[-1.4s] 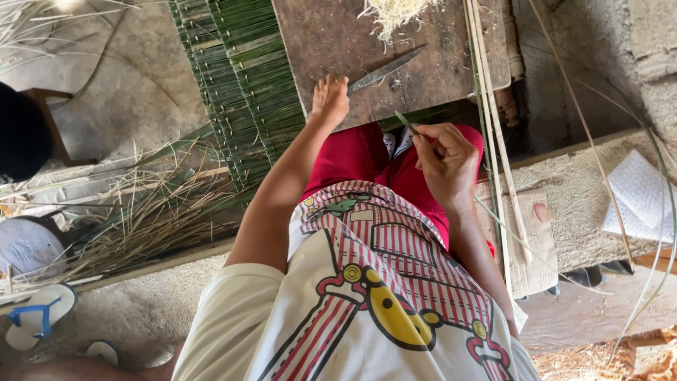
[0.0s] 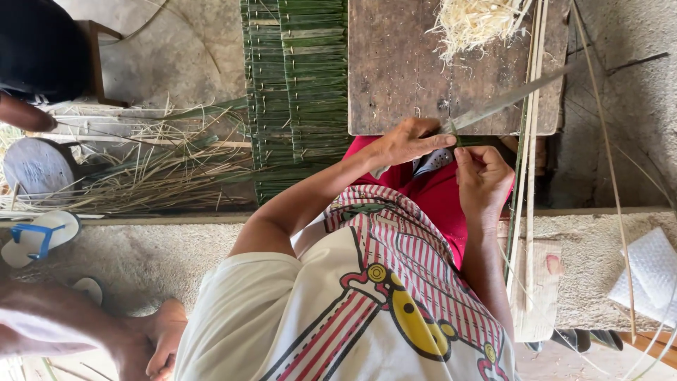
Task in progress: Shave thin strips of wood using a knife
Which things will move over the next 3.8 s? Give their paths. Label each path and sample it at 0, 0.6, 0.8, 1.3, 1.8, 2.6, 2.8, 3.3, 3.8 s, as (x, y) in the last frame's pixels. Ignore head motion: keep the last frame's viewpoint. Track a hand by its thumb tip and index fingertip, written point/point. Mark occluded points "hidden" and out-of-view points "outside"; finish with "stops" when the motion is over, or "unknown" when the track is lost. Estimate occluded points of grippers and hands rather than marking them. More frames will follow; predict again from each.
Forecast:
long metal knife: (495, 105) (509, 126) (513, 127) (513, 130) (508, 130) (518, 118) (509, 120) (500, 124) (512, 124)
thin green bamboo strip: (458, 142) (457, 142) (456, 142) (461, 143) (468, 143) (467, 134) (463, 136) (480, 131) (476, 133)
left hand: (451, 142)/(433, 146) (459, 148)/(441, 159) (461, 146)/(443, 161) (461, 152)/(458, 161) (471, 159)/(452, 163) (471, 170)/(450, 151) (467, 170)/(445, 152) (454, 170)/(429, 155) (457, 167)/(447, 151)
right hand: (460, 150)/(459, 156) (461, 152)/(459, 161) (462, 151)/(461, 157) (468, 148)/(467, 151) (472, 144)/(474, 147) (470, 138)/(471, 138) (466, 140)/(467, 140) (485, 136)/(484, 136) (479, 138)/(480, 137)

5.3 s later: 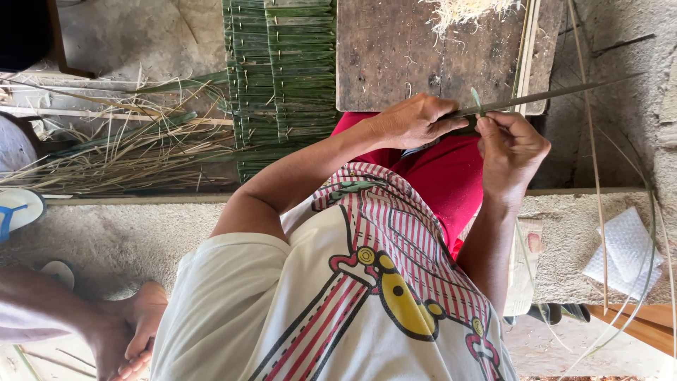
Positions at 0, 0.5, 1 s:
thin green bamboo strip: (481, 111) (507, 107) (476, 118)
right hand: (485, 115)/(486, 115) (509, 113)/(510, 112) (480, 121)/(480, 121)

